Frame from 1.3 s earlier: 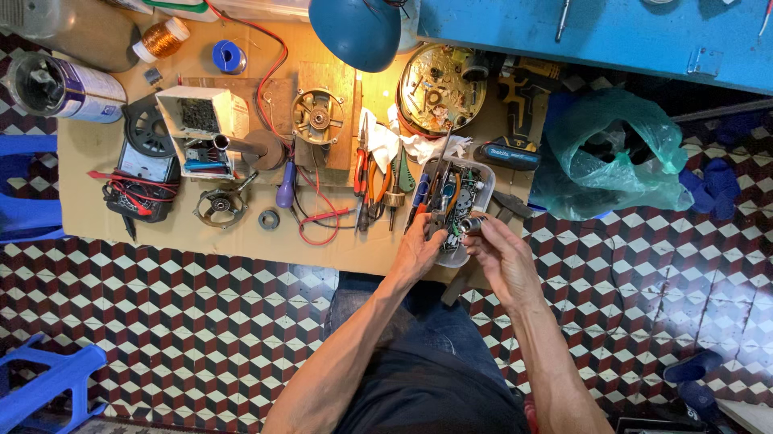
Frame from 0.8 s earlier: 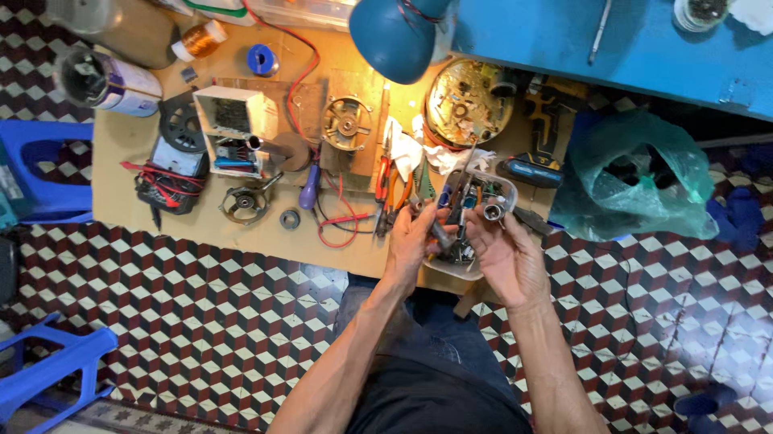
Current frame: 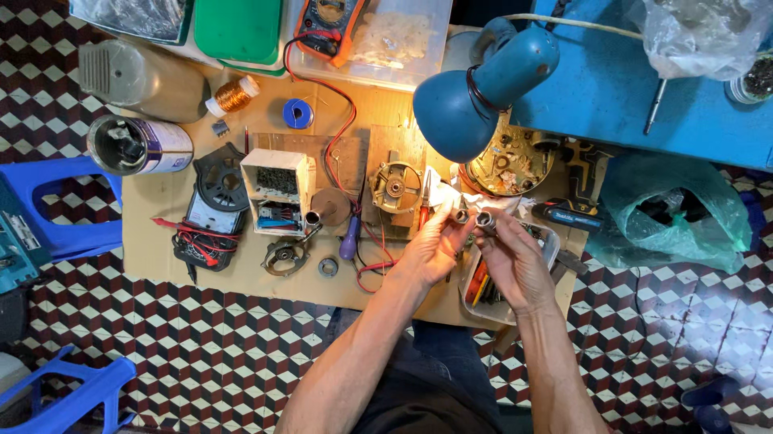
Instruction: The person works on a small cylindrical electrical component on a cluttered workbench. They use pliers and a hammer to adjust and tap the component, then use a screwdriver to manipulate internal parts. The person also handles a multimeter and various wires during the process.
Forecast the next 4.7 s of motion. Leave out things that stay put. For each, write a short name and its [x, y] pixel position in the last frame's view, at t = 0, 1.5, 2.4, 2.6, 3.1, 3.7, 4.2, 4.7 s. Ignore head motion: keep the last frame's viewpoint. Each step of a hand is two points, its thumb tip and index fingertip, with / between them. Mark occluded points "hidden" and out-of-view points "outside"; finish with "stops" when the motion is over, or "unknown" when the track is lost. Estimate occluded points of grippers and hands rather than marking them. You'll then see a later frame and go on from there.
long steel socket: [459, 217] [491, 240] [380, 186] [377, 185] [373, 189] [378, 196] [385, 201] [386, 204]
shiny steel socket: [484, 221] [537, 261] hidden hidden hidden hidden hidden hidden
wooden-handled hammer: [554, 276] [554, 276] [554, 276] [554, 276] [553, 284] [567, 291] [559, 316] [478, 260]
left hand: [448, 196]/[458, 199] [510, 247]/[494, 240] [391, 189]/[381, 171] [384, 191]/[374, 175] [382, 193]/[373, 177] [387, 202]/[377, 182] [390, 208]/[383, 187] [392, 209]/[386, 188]
right hand: [503, 225]/[489, 212] [533, 270]/[541, 253] [530, 280]/[535, 273] [538, 300]/[543, 298] [521, 288]/[539, 292] [544, 305]/[559, 308] [536, 325]/[551, 334] [463, 288]/[470, 281]

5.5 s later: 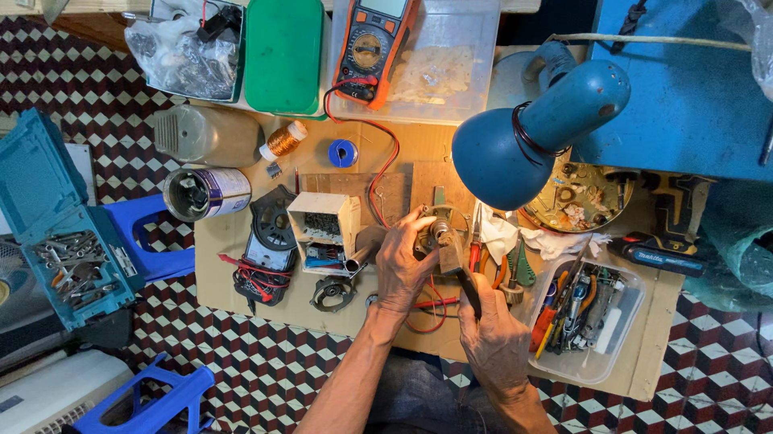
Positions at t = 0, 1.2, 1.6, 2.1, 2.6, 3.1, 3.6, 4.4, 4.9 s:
long steel socket: [434, 234] [434, 238] [433, 238] [427, 238] [431, 240] [451, 226] [453, 222] stops
wooden-handled hammer: [466, 286] [456, 290] [458, 290] [456, 277] [465, 281] [484, 288] [482, 283] [529, 322] [520, 311]
left hand: [444, 245]/[431, 221] [438, 241]/[432, 224] [442, 244]/[433, 226] [443, 244]/[432, 222] [444, 244]/[435, 223] [458, 230]/[447, 214] [458, 228]/[449, 210] stops
right hand: [465, 297]/[476, 275] [456, 310]/[466, 286] [455, 310]/[466, 285] [454, 299]/[464, 276] [462, 294]/[474, 273] [494, 284]/[506, 273] [495, 279]/[506, 266] [528, 305]/[536, 289] [521, 314]/[524, 303]

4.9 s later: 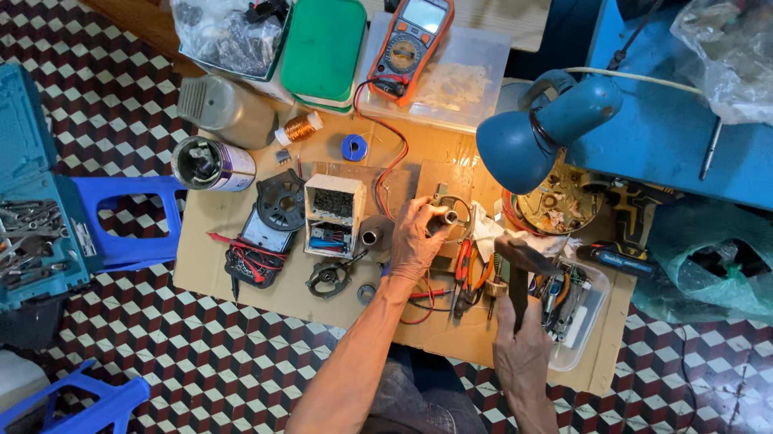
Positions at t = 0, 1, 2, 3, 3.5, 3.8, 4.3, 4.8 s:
long steel socket: [444, 219] [429, 226] [421, 228] stops
wooden-handled hammer: [518, 286] [512, 320] [471, 296] [462, 273] [462, 271] stops
left hand: [450, 225]/[441, 210] [440, 232]/[434, 212] [430, 233]/[422, 216] stops
right hand: [504, 308]/[506, 299] [500, 331]/[509, 331] [456, 310]/[465, 303] [454, 285]/[450, 299] [454, 283]/[447, 299] [454, 281]/[450, 292] [454, 279]/[450, 287] [453, 277]/[451, 279]

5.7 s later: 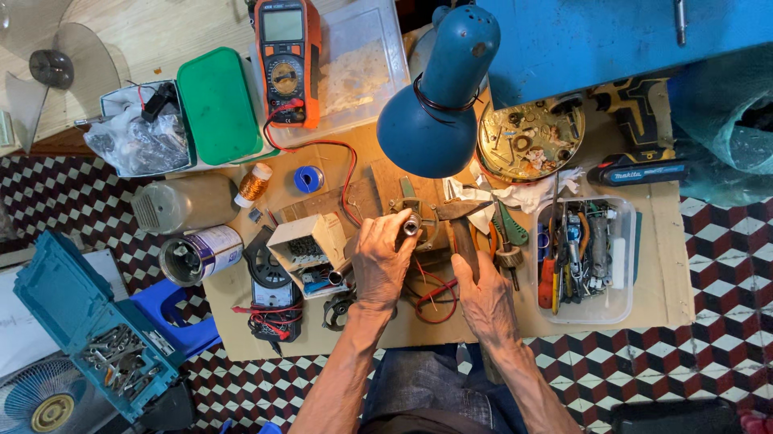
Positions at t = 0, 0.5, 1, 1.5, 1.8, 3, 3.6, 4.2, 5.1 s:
long steel socket: [408, 229] [407, 229] [408, 229] [408, 227] [407, 225] [426, 282] [457, 272] stops
wooden-handled hammer: [465, 242] [461, 243] [461, 241] [463, 239] [463, 240] [607, 278] [603, 270] [602, 290] [602, 290]
left hand: [416, 234]/[407, 211] [413, 234]/[406, 216] [414, 232]/[408, 215] [417, 231]/[408, 214] [417, 231]/[407, 213] [442, 285]/[430, 272] [438, 257]/[427, 241] [414, 190]/[405, 178] [417, 206]/[402, 202]
right hand: [459, 257]/[466, 269] [456, 257]/[462, 270] [457, 256]/[461, 270] [458, 253]/[465, 265] [457, 254]/[463, 268] [594, 295]/[622, 289] [596, 282]/[618, 264] [447, 201]/[447, 183] [476, 210]/[480, 190]

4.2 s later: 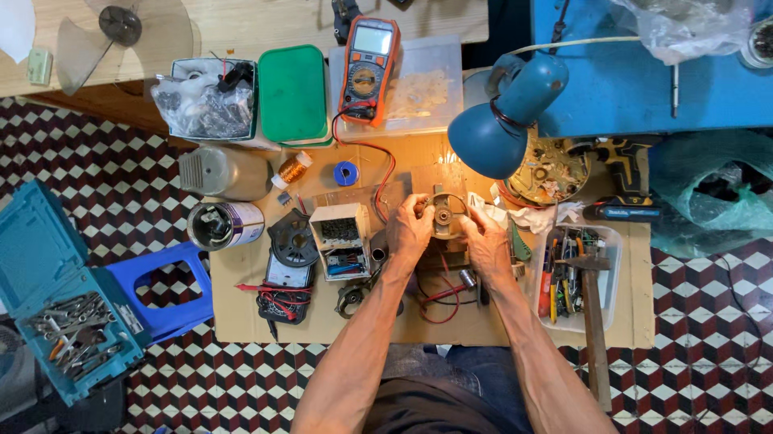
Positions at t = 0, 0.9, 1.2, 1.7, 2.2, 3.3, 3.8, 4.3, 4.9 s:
round metal motor housing: [443, 216] [436, 224] [432, 222] [429, 216] [431, 220] [419, 219] [427, 221] [425, 221] [423, 215]
left hand: [435, 201]/[427, 190] [434, 217]/[417, 213] [430, 214]/[415, 207] [428, 209]/[414, 198] [427, 213]/[409, 199] [397, 209]/[398, 206] [408, 209]/[406, 198] [406, 207]/[407, 199] [408, 199]/[406, 196]
right hand: [463, 215]/[463, 202] [488, 226]/[492, 211] [544, 273]/[535, 278] [485, 306]/[485, 301] [564, 304]/[558, 301] [437, 239]/[438, 213] [439, 240]/[434, 224] [432, 236]/[428, 219] [547, 306]/[548, 296]

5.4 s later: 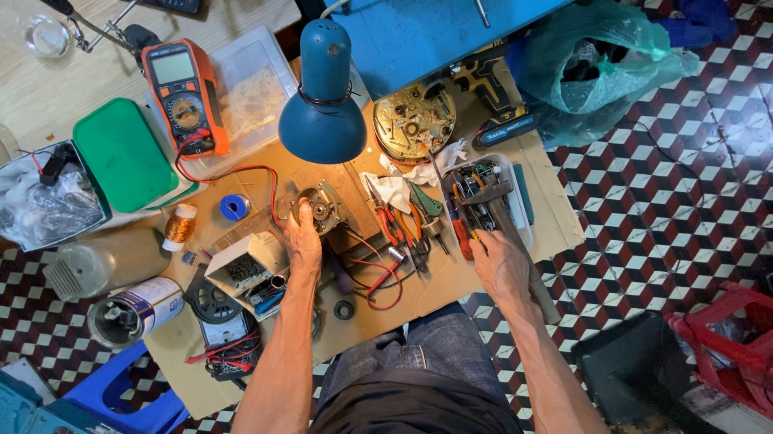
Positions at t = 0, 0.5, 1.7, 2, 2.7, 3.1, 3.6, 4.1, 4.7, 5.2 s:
round metal motor housing: [319, 210] [322, 218] [325, 226] [315, 230] [315, 230] [320, 230] [335, 225] [345, 215] stops
yellow-handled pliers: [476, 225] [419, 231] [359, 233] [359, 233] [362, 224] [368, 215] [373, 211] [378, 203] stops
left hand: [304, 195]/[304, 197] [303, 206]/[307, 200] [306, 219]/[310, 219] [298, 223]/[304, 219] [299, 221]/[305, 219] [302, 220]/[309, 221] [316, 220]/[315, 209] [324, 209]/[323, 201] [334, 206]/[325, 196] [339, 207]/[324, 197]
right hand: [473, 243]/[478, 233] [440, 237]/[436, 239] [371, 233]/[378, 234] [371, 234]/[376, 237] [375, 221]/[377, 227] [374, 211]/[374, 215] [375, 208]/[380, 207] [354, 205]/[358, 193] [361, 197]/[356, 191] [413, 189]/[413, 176]

